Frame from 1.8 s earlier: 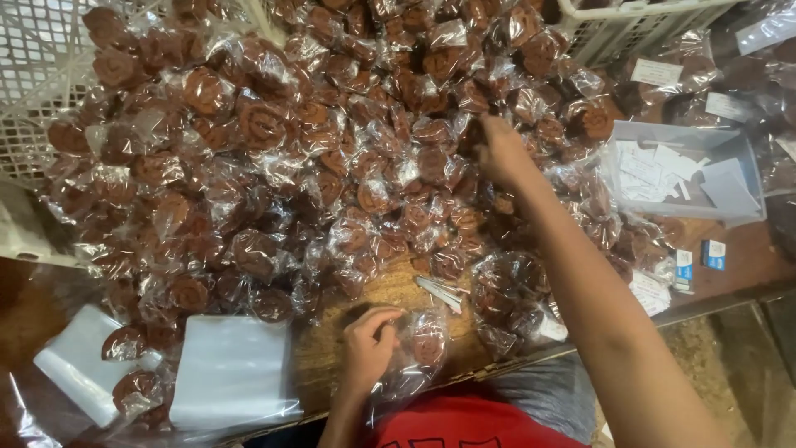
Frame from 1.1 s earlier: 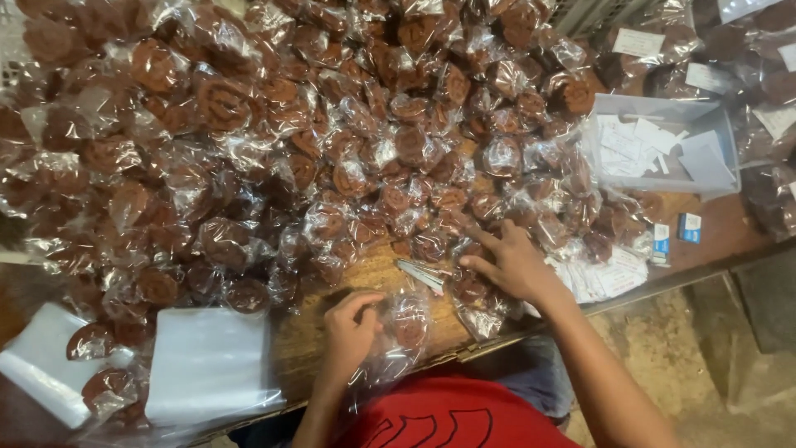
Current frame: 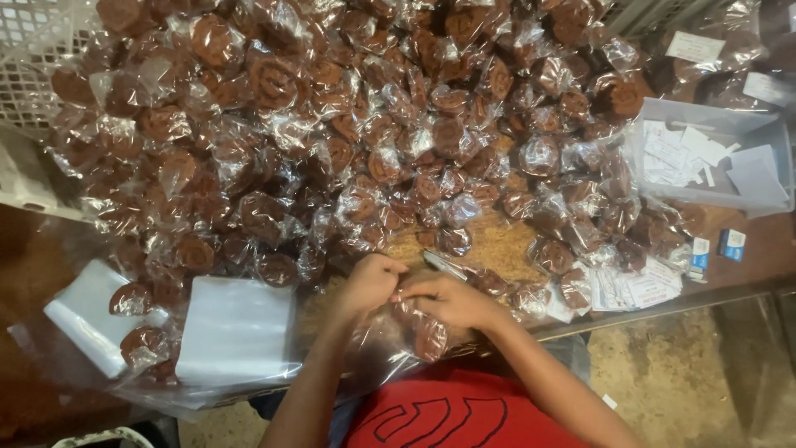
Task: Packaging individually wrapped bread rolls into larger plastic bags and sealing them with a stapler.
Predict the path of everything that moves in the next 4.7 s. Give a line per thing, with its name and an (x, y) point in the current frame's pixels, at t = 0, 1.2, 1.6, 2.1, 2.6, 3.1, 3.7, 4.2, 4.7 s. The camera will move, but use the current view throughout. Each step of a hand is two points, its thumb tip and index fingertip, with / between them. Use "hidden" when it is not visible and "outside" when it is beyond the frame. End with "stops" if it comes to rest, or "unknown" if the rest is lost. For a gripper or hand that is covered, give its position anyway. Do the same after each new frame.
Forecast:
clear plastic packaging bag: (392, 339) (404, 313) (404, 313) (404, 321) (385, 315) (388, 293) (400, 307) (417, 295) (431, 298)
wrapped brown bread roll: (429, 340) (405, 334) (405, 334) (412, 340) (400, 328) (390, 317) (372, 327) hidden hidden
wrapped brown bread roll: (408, 311) (377, 312) (377, 312) (384, 299) (390, 287) (396, 275) (371, 288) hidden hidden
wrapped brown bread roll: (425, 190) (410, 188) (404, 203) hidden hidden hidden (404, 311) hidden hidden
wrapped brown bread roll: (488, 165) (472, 152) (475, 240) (456, 250) (442, 266) hidden hidden hidden (423, 305)
left hand: (393, 276)/(404, 270) (428, 201)/(413, 181) (397, 205)/(389, 196) (442, 270)/(433, 279) (409, 317)/(403, 293) (440, 307)/(436, 285) (446, 354)/(487, 294) (422, 298)/(428, 289) (395, 285)/(373, 260)
right hand: (406, 304)/(394, 303) (450, 172)/(469, 155) (457, 253)/(474, 236) (453, 272)/(448, 258) (442, 283)/(446, 244) (447, 287)/(440, 277) (421, 319)/(413, 303) (414, 302)/(405, 275) (417, 315)/(406, 287)

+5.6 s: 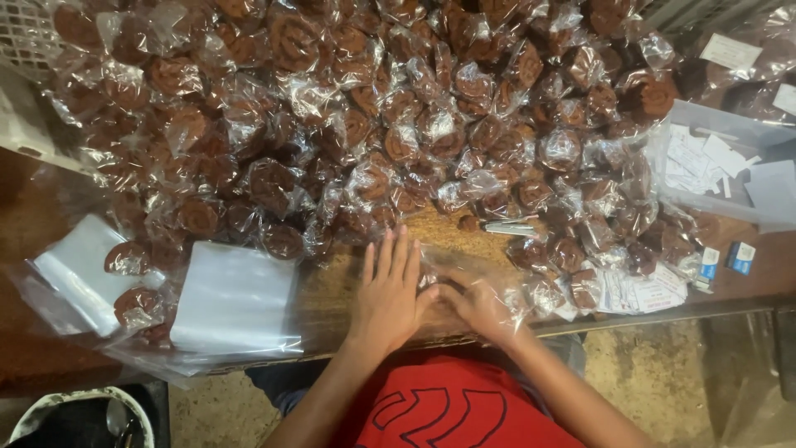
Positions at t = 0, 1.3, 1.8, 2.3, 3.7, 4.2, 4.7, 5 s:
clear plastic packaging bag: (442, 286) (425, 282) (431, 290) (422, 291) (418, 291) stops
wrapped brown bread roll: hidden (462, 54) (519, 220) (523, 243) (516, 273) (491, 258) (477, 295) (466, 301)
left hand: (441, 284)/(417, 243) (440, 291)/(421, 246) (443, 272)/(420, 233) (474, 288)/(469, 239) (483, 291)/(488, 287) (465, 327)/(470, 332) (457, 338)/(469, 259) (457, 345)/(471, 273)
right hand: (425, 299)/(420, 276) (442, 70)/(450, 63) (501, 220)/(493, 245) (511, 250)/(524, 233) (502, 286)/(539, 239) (490, 277)/(473, 246) (489, 302)/(491, 272) (455, 349)/(456, 344)

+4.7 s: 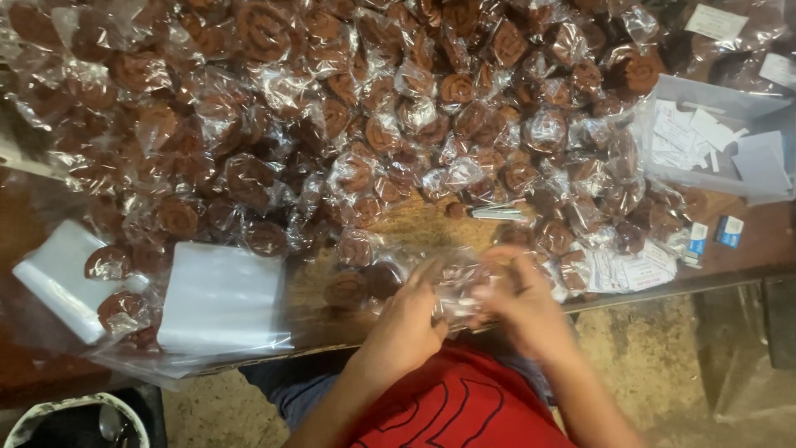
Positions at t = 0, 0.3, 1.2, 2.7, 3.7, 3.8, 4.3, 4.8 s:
clear plastic packaging bag: (404, 281) (400, 282) (415, 285) (411, 275) (414, 250) stops
wrapped brown bread roll: (463, 284) (452, 290) (424, 307) (445, 279) hidden hidden hidden hidden
left hand: (444, 327)/(454, 247) (445, 334)/(457, 262) (413, 294)/(389, 251) (426, 295)/(403, 250) (442, 248)/(448, 220) (451, 236)/(443, 239) (474, 223)/(477, 227) (422, 275)/(438, 230)
right hand: (475, 290)/(477, 260) (444, 338)/(444, 333) (418, 315)/(411, 293) (430, 276)/(451, 259) (434, 246)/(435, 232) (442, 247)/(452, 245) (445, 264)/(431, 250) (444, 246)/(439, 245)

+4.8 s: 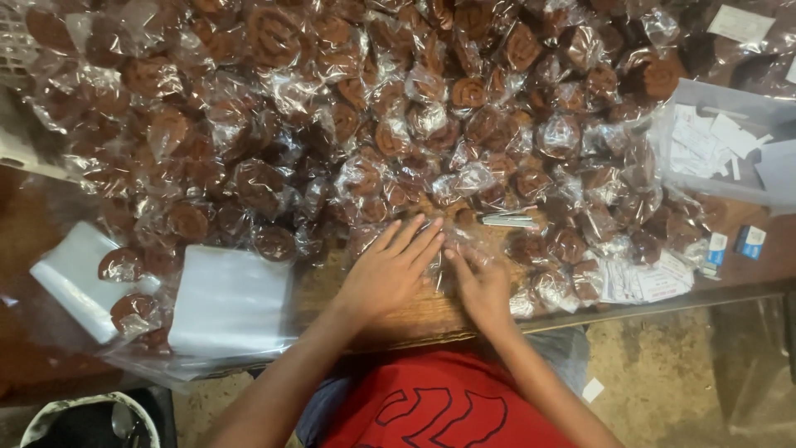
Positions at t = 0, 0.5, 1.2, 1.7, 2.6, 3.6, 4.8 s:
clear plastic packaging bag: (425, 255) (427, 258) (435, 265) (413, 264) (417, 269) (393, 275) (389, 266)
wrapped brown bread roll: (581, 47) (581, 47) (581, 47) (581, 47) (564, 30) (505, 251) (424, 270)
left hand: (427, 280)/(444, 236) (420, 276)/(445, 237) (430, 304)/(439, 242) (426, 319)/(426, 248) (426, 308)/(424, 243) (448, 272)/(452, 260) (433, 293)/(416, 240)
right hand: (450, 252)/(445, 251) (457, 253)/(447, 257) (538, 208)/(533, 215) (519, 124)/(544, 99) (542, 39)/(565, 32) (521, 246)/(519, 232) (437, 291)/(433, 299)

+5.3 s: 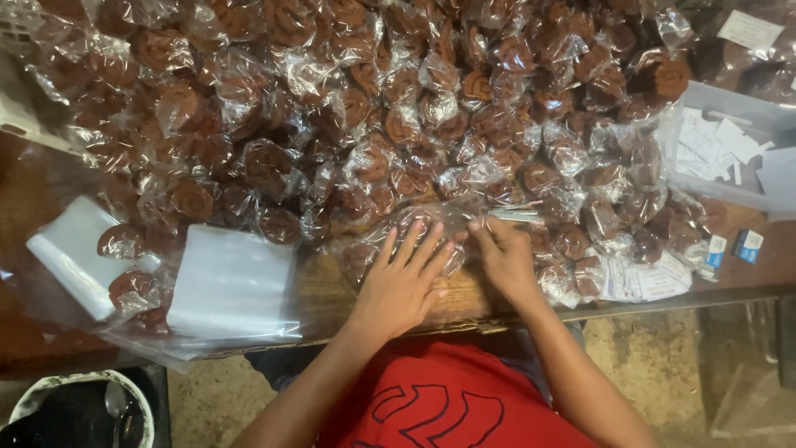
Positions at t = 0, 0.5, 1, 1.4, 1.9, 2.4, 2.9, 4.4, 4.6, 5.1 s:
clear plastic packaging bag: (413, 243) (409, 245) (407, 245) (411, 251) (407, 248) (416, 248) (423, 254) (416, 261) stops
wrapped brown bread roll: (442, 255) hidden hidden hidden hidden hidden hidden (422, 278) stops
white paper label: hidden hidden hidden hidden hidden hidden hidden (453, 251) (469, 250) (432, 256)
left hand: (447, 292)/(451, 244) (442, 288)/(451, 241) (441, 291)/(450, 244) (446, 294)/(449, 246) (442, 277)/(423, 221) (444, 281)/(425, 223) (441, 289)/(436, 232) (381, 248)/(380, 235) (385, 248)/(383, 235) (371, 249)/(370, 232)
right hand: (466, 226)/(460, 236) (464, 243)/(458, 255) (444, 249)/(443, 256) (447, 270)/(439, 272) (433, 250)/(426, 221) (447, 239)/(444, 228) (698, 138)/(688, 145) (465, 250)/(459, 245) (463, 253)/(476, 242) (450, 252)/(455, 246)

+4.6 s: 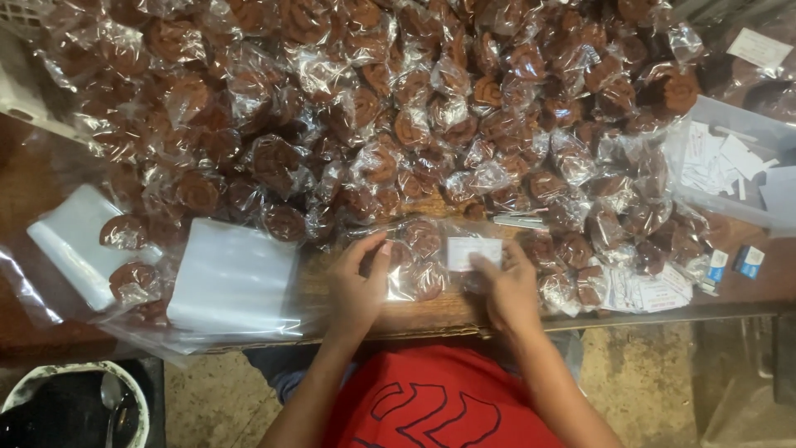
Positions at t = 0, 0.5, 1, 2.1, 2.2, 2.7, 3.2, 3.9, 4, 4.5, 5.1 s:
clear plastic packaging bag: (423, 261) (420, 259) (403, 258) (456, 281) (470, 278) (490, 267) (471, 271) (480, 309) (471, 308) (450, 300) (449, 306)
white paper label: (474, 254) (436, 258) (401, 259) hidden hidden hidden hidden hidden hidden hidden hidden
left hand: (390, 248)/(389, 235) (376, 249)/(376, 231) (345, 251)/(349, 220) (471, 304)/(481, 268) (422, 266)/(467, 268) (437, 252)/(443, 258) (452, 271)/(470, 288) (475, 310)/(471, 318) (454, 304)/(465, 321) (451, 291)/(454, 275) (437, 296)/(444, 274)
right hand: (467, 256)/(481, 246) (455, 255)/(459, 249) (425, 260)/(430, 245) (485, 309)/(503, 313) (552, 310)/(516, 284) (581, 288)/(605, 284) (459, 312)/(486, 267) (468, 361)/(491, 268) (475, 324)/(468, 301) (450, 328)/(471, 284) (457, 324)/(468, 295)

